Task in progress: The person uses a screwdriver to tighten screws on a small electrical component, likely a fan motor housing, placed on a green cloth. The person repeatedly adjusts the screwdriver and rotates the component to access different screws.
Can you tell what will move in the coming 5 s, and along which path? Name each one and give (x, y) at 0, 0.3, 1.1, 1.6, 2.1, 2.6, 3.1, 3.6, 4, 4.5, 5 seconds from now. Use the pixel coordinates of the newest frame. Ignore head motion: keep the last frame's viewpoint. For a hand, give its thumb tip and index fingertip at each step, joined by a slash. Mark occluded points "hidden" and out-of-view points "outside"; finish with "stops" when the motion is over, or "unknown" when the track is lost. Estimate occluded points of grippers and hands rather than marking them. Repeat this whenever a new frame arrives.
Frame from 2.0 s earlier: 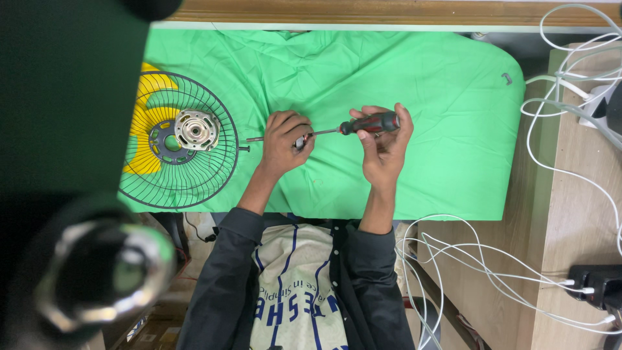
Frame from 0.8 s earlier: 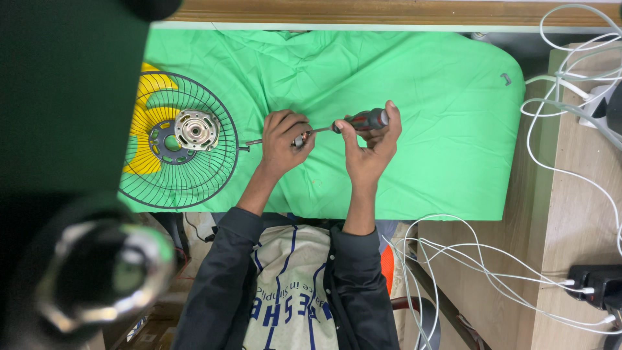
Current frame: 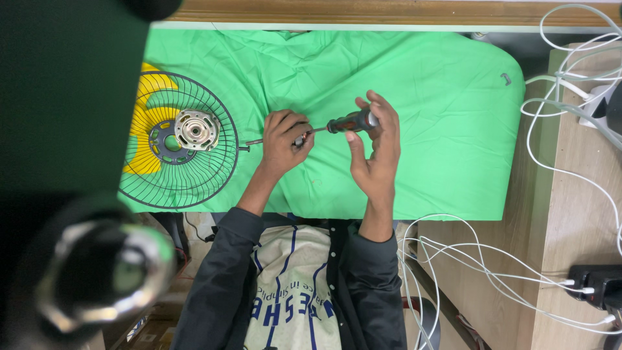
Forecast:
black and red screwdriver: (344, 123) (350, 128) (350, 129) (344, 129) (343, 129) (342, 134) (340, 127) (335, 129) (355, 118) (354, 123) (360, 123)
right hand: (345, 132)/(371, 106) (345, 124)/(372, 109) (351, 137)/(380, 106) (341, 140)/(367, 111) (335, 137)/(367, 112) (332, 137)/(365, 118) (335, 131)/(355, 113) (328, 133)/(346, 116) (355, 123)/(388, 97) (357, 131)/(386, 105) (359, 122)/(396, 101)

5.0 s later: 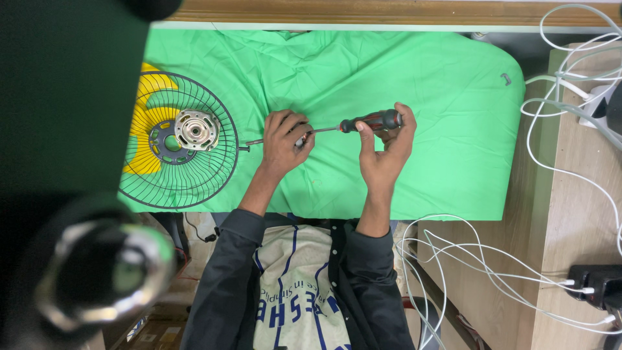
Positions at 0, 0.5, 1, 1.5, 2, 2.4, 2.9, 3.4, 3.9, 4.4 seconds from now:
black and red screwdriver: (361, 123) (356, 121) (329, 136) (324, 123) (342, 120) (336, 126) (356, 126) (343, 124) (337, 128) (331, 126)
right hand: (360, 122)/(397, 101) (354, 125)/(389, 97) (316, 133)/(334, 118) (310, 123)/(332, 98) (328, 118)/(359, 97) (335, 132)/(352, 103) (342, 123)/(383, 98) (335, 126)/(360, 103) (326, 133)/(350, 111) (328, 133)/(342, 105)

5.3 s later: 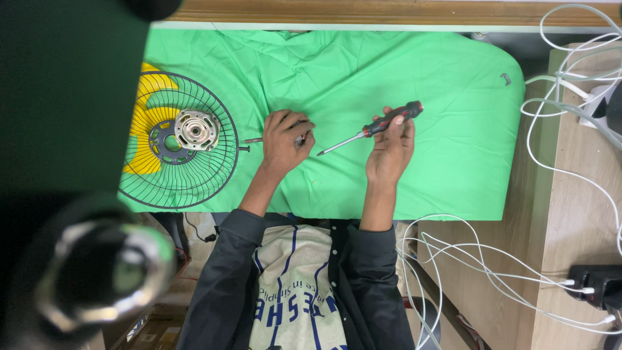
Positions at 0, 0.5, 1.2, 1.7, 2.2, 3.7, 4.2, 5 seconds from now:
black and red screwdriver: (377, 126) (372, 134) (332, 151) (324, 156) (335, 146) (365, 141) (360, 138) (361, 148)
left hand: (309, 133)/(311, 129) (309, 131)/(310, 128) (308, 133)/(310, 126) (307, 132)/(309, 125) (308, 132)/(309, 122) (307, 132)/(309, 122) (299, 129)/(305, 116) (298, 126)/(300, 118)
right hand: (398, 118)/(400, 108) (383, 122)/(377, 117) (323, 143)/(334, 121) (314, 154)/(332, 122) (326, 146)/(347, 123) (342, 133)/(344, 121) (332, 133)/(342, 120) (331, 142)/(345, 130)

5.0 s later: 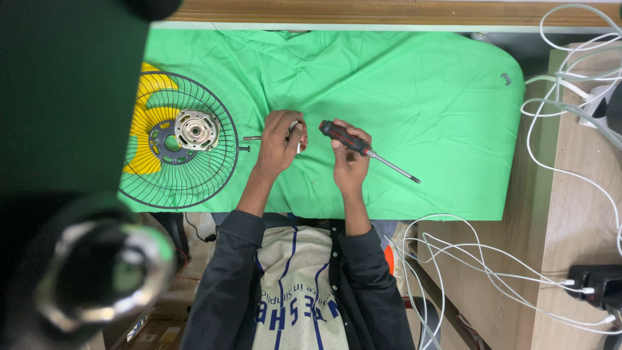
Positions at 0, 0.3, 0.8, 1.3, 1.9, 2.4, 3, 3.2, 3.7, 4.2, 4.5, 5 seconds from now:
black and red screwdriver: (362, 148) (352, 151) (338, 144) (359, 139) (338, 132) (345, 133) (349, 114) (345, 99) (353, 120) (351, 134) (357, 137) (347, 142)
left hand: (299, 126)/(300, 118) (290, 122)/(295, 119) (288, 122)/(295, 117) (292, 125)/(299, 119) (290, 127)/(298, 117) (289, 126)/(297, 116) (301, 135)/(303, 123) (300, 134)/(301, 118) (300, 134)/(301, 114) (301, 133)/(303, 119) (301, 134)/(304, 125) (296, 138)/(300, 125)
right hand: (331, 142)/(345, 130) (322, 145)/(337, 133) (314, 143)/(327, 129) (327, 140)/(338, 127) (314, 138)/(323, 126) (316, 138)/(326, 124) (324, 141)/(335, 123) (335, 140)/(351, 116) (352, 140)/(370, 124) (364, 143)/(377, 124) (372, 144)/(393, 125) (359, 148)/(388, 129)

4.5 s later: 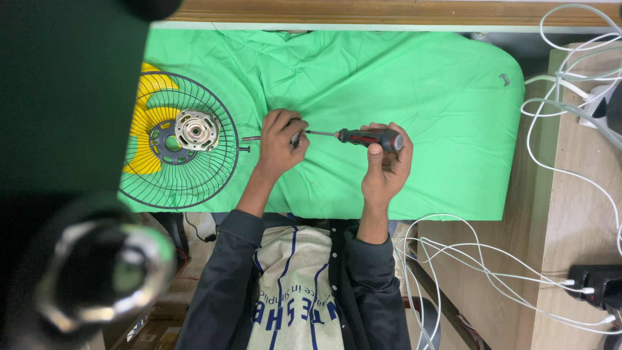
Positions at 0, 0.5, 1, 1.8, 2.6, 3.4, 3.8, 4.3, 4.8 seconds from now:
black and red screwdriver: (357, 137) (347, 143) (353, 141) (352, 113) (353, 114) (351, 116) (354, 124) (357, 128) (355, 139)
left hand: (301, 134)/(304, 125) (296, 138)/(301, 125) (299, 148)/(303, 132) (303, 138)/(302, 133) (309, 133)/(303, 128) (313, 134)/(302, 130) (314, 134)/(301, 130) (306, 136)/(301, 128) (298, 143)/(300, 128)
right hand: (372, 145)/(393, 125) (359, 149)/(388, 129) (371, 146)/(400, 128) (364, 114)/(387, 85) (360, 109)/(388, 86) (359, 119)/(387, 93) (360, 126)/(395, 103) (362, 131)/(398, 110) (364, 144)/(398, 124)

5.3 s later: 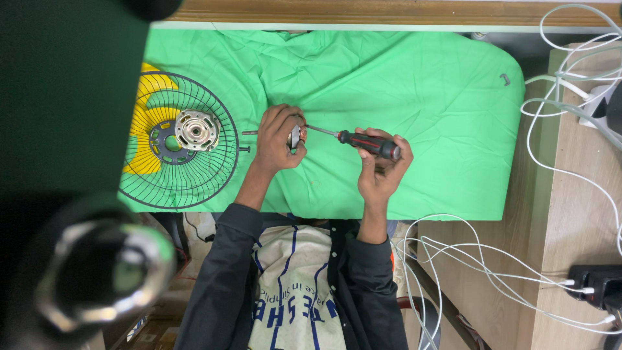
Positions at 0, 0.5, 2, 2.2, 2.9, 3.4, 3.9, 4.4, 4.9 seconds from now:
black and red screwdriver: (355, 140) (350, 127) (354, 123) (355, 123) (379, 127) (357, 136) (356, 137) (345, 138) (344, 138)
left hand: (299, 143)/(300, 124) (299, 143)/(299, 127) (299, 144)/(299, 128) (298, 144)/(299, 128) (299, 143)/(299, 127) (299, 143)/(299, 127) (300, 144)/(299, 128) (301, 144)/(300, 129) (312, 135)/(304, 130)
right hand: (363, 149)/(396, 136) (344, 126)/(383, 102) (357, 118)/(392, 103) (368, 125)/(391, 101) (395, 129)/(423, 117) (367, 141)/(396, 122) (364, 141)/(395, 121) (346, 143)/(371, 126) (341, 142)/(362, 126)

